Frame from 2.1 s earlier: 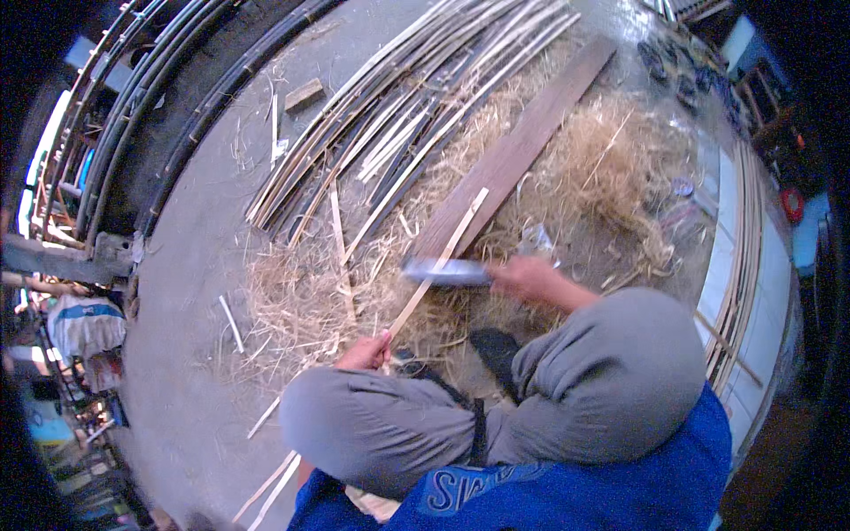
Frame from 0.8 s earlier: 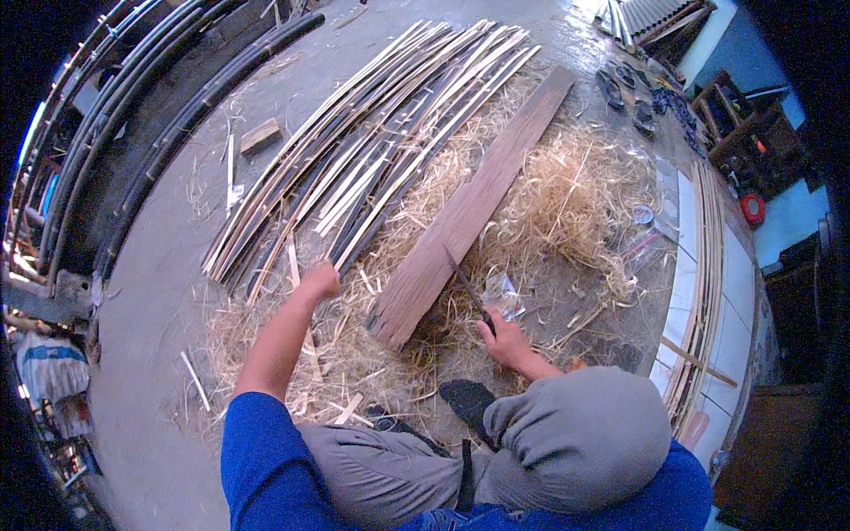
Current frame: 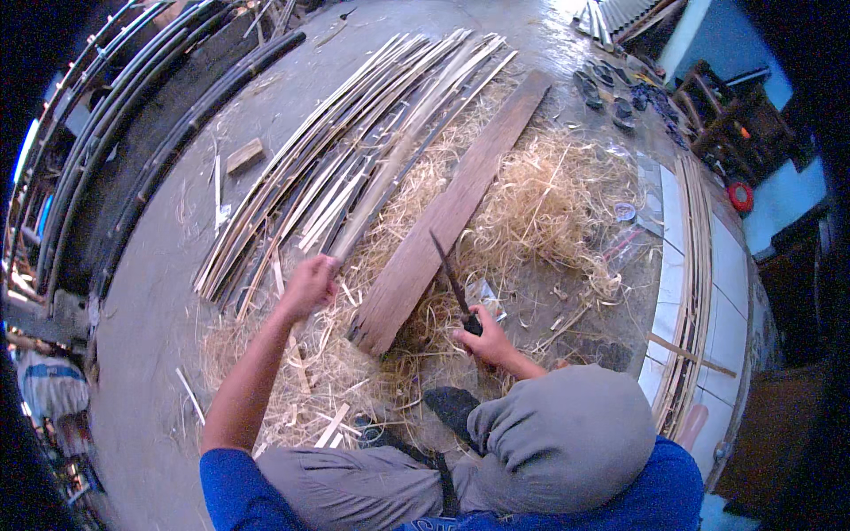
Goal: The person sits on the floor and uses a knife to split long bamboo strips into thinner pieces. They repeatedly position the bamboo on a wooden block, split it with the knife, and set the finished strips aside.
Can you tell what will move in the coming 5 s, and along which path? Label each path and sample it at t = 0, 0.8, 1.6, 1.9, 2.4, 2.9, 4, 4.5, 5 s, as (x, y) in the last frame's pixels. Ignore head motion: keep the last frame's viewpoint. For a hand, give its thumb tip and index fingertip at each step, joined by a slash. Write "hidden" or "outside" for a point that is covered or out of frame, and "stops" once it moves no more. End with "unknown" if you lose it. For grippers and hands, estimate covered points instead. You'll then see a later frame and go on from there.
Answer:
knife with black handle: (456, 285) (403, 298) hidden hidden (379, 335) (384, 316) (378, 353) (368, 342) (457, 262)
long bamboo strip: (392, 166) (445, 234) (442, 223) (442, 212) (437, 220) (436, 215) (435, 219) (428, 227) (418, 244)
left hand: (335, 261)/(338, 271) (450, 239)/(444, 244) (451, 222)/(445, 227) (450, 216)/(442, 215) (442, 223)/(443, 224) (444, 221)/(444, 223) (441, 222)/(442, 220) (435, 227)/(434, 230) (354, 362)/(353, 376)
right hand: (455, 334)/(466, 315) (447, 348)/(445, 336) (428, 417)/(416, 401) (434, 402)/(425, 383) (431, 371)/(427, 359) (433, 359)/(432, 345) (432, 386)/(426, 372) (426, 386)/(425, 379) (468, 307)/(472, 284)

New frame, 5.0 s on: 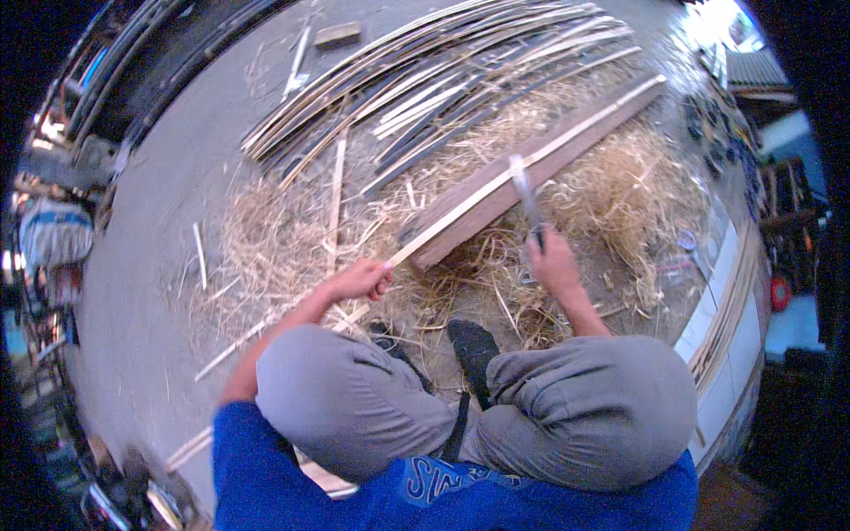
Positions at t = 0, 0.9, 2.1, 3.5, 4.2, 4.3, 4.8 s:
knife with black handle: (530, 206) (483, 238) (439, 273) (511, 210) (505, 226) (433, 281) (444, 265)
long bamboo strip: (518, 169) (509, 189) (515, 182) (505, 201) (502, 188) (507, 186) (492, 199)
left hand: (393, 265)/(384, 280) (379, 294)/(369, 295) (388, 283)/(376, 287) (349, 301)/(345, 309) (373, 288)/(366, 293) (379, 287)/(368, 290) (352, 294)/(347, 316)
right hand: (525, 253)/(535, 233) (520, 260)/(525, 248) (494, 280)/(497, 270) (525, 247)/(528, 233) (520, 257)/(525, 246) (485, 291)/(488, 275) (491, 274)/(495, 254)

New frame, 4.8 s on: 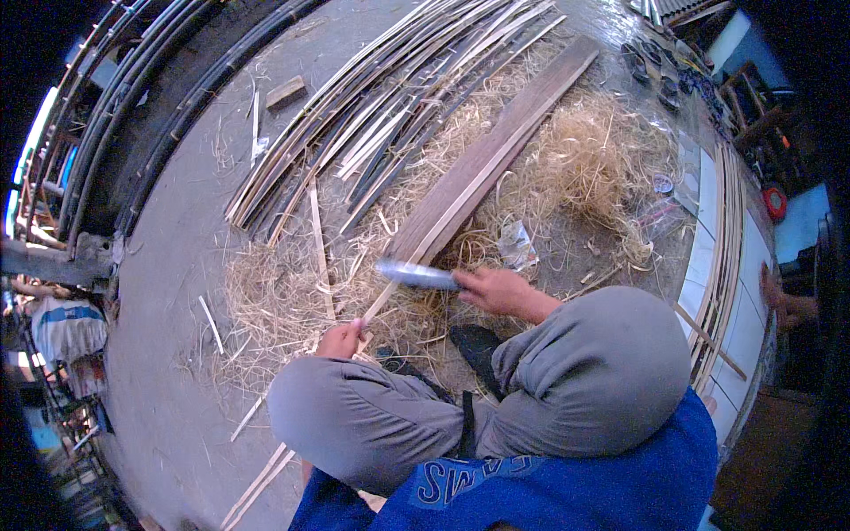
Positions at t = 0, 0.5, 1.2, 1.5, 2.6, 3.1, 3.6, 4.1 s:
knife with black handle: (429, 277) (486, 195) (459, 232) (467, 203) (474, 194) (458, 217) (422, 282) (491, 196)
long bamboo strip: (458, 203) (454, 201) (463, 198) (443, 197) (445, 212) (434, 212) (461, 195) (454, 218)
left hand: (353, 326)/(354, 348) (365, 331)/(365, 347) (376, 325)/(371, 330) (368, 326)/(372, 344) (377, 322)/(373, 330) (378, 304)/(378, 318) (384, 297)/(390, 318) (373, 321)/(378, 340)
right hand: (475, 273)/(475, 254) (493, 232)/(494, 216) (496, 241)/(498, 228) (496, 231)/(501, 222) (504, 230)/(506, 217) (483, 249)/(482, 237) (481, 250)/(481, 236) (493, 240)/(494, 226)

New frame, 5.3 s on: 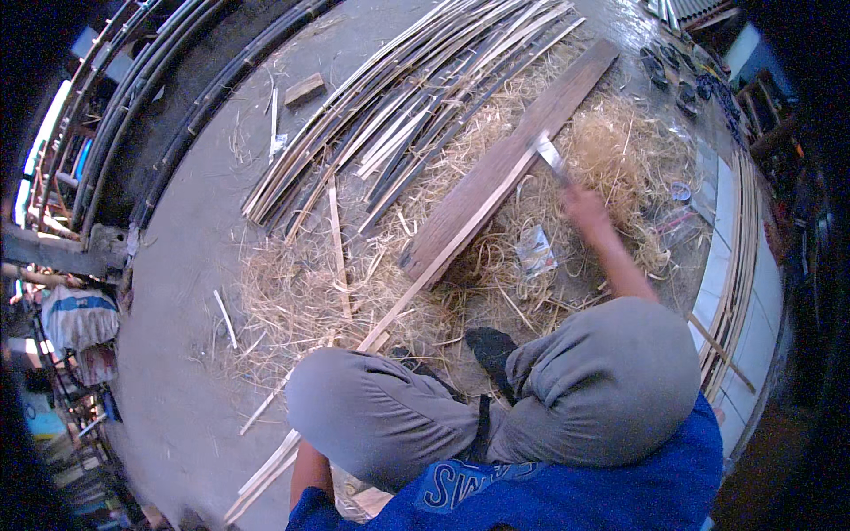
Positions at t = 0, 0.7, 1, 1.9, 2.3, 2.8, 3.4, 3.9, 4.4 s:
knife with black handle: (555, 163) (572, 162) (444, 255) (446, 263) (451, 271) (499, 201) (516, 193) (506, 194) (546, 173)
long bamboo strip: (438, 262) (442, 242) (443, 225) (442, 247) (439, 259) (424, 278) (409, 300) (414, 292) (411, 281)
left hand: (366, 352)/(365, 358) (386, 328)/(383, 333) (399, 321)/(402, 339) (394, 318)/(399, 336) (390, 325)/(395, 341) (380, 341)/(380, 359) (366, 359)/(369, 373) (367, 354)/(368, 364) (386, 322)/(384, 331)
right hand: (558, 196)/(564, 189) (562, 190)/(568, 187) (477, 280)/(478, 261) (488, 275)/(487, 258) (496, 264)/(493, 247) (515, 235)/(514, 219) (528, 219)/(530, 205) (528, 228)/(529, 213) (542, 211)/(547, 202)

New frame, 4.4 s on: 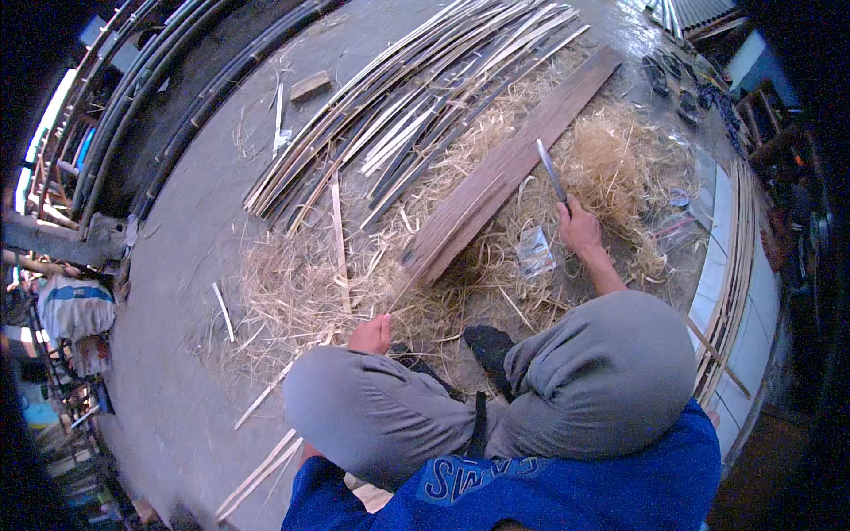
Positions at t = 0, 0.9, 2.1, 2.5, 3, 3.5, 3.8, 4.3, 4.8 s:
knife with black handle: (552, 175) (450, 266) (474, 237) (475, 237) (475, 238) (499, 219) (446, 292) (501, 212) (474, 248)
long bamboo strip: (414, 276) (409, 295) (387, 334) (373, 350) (373, 347) (387, 324) (417, 292) (397, 311) (382, 328)
left hand: (388, 316)/(386, 325) (385, 318)/(386, 338) (316, 323)/(319, 321) (344, 338)/(340, 335) (332, 318)/(339, 322) (385, 334)/(387, 341) (404, 296)/(411, 314) (384, 320)/(387, 339) (370, 335)/(373, 352)
right hand: (547, 212)/(552, 203) (497, 262)/(497, 245) (502, 264)/(503, 247) (502, 264)/(502, 246) (501, 265)/(502, 248) (520, 252)/(520, 228) (491, 295)/(489, 277) (496, 263)/(501, 249) (507, 270)/(507, 255)

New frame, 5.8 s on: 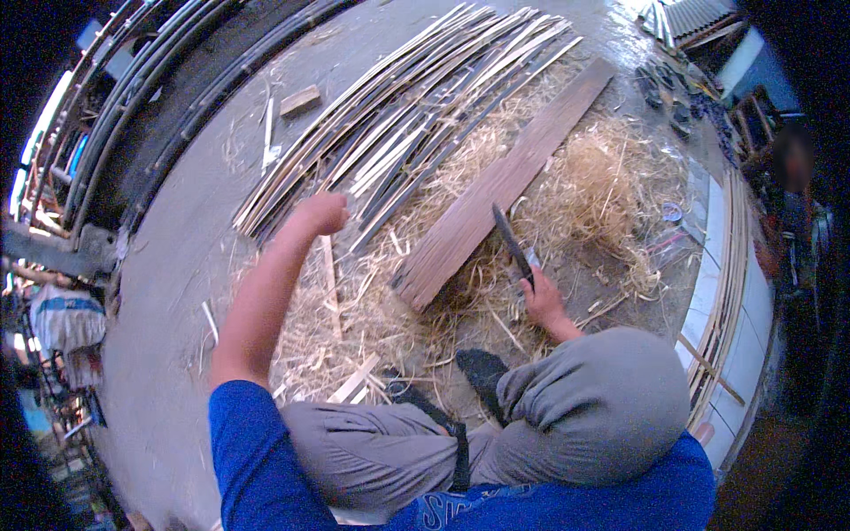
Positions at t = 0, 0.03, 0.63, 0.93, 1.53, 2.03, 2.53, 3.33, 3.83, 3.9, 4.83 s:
knife with black handle: (513, 246) (509, 245) (510, 254) (513, 252) (533, 250) (482, 265) (529, 226) (541, 223) (528, 254) (532, 255) (519, 270)
long bamboo strip: (355, 380) (355, 380) (355, 380) (355, 380) (355, 380) (355, 380) (355, 380) (355, 380) (355, 380) (355, 380) (292, 473)
dark-skinned bamboo strip: (456, 137) (456, 137) (470, 120) (479, 74) (473, 222) (468, 233) (469, 237) (435, 150) (418, 183) (412, 191) (412, 191)
left hand: (347, 215)/(338, 212) (353, 213)/(344, 212) (376, 214)/(368, 206) (365, 164)/(349, 178) (364, 332)/(357, 347) (362, 353)/(359, 370) (359, 354)/(355, 370) (322, 299)/(314, 320) (307, 315)/(287, 295) (310, 352)/(291, 334) (327, 447)/(315, 440)
right hand: (523, 283)/(535, 265) (522, 283)/(533, 265) (520, 288)/(530, 270) (522, 285)/(532, 269) (528, 284)/(536, 270) (511, 288)/(514, 269) (531, 259)/(537, 246) (545, 258)/(554, 246) (532, 287)/(538, 271) (538, 287)/(543, 271) (535, 302)/(540, 280)

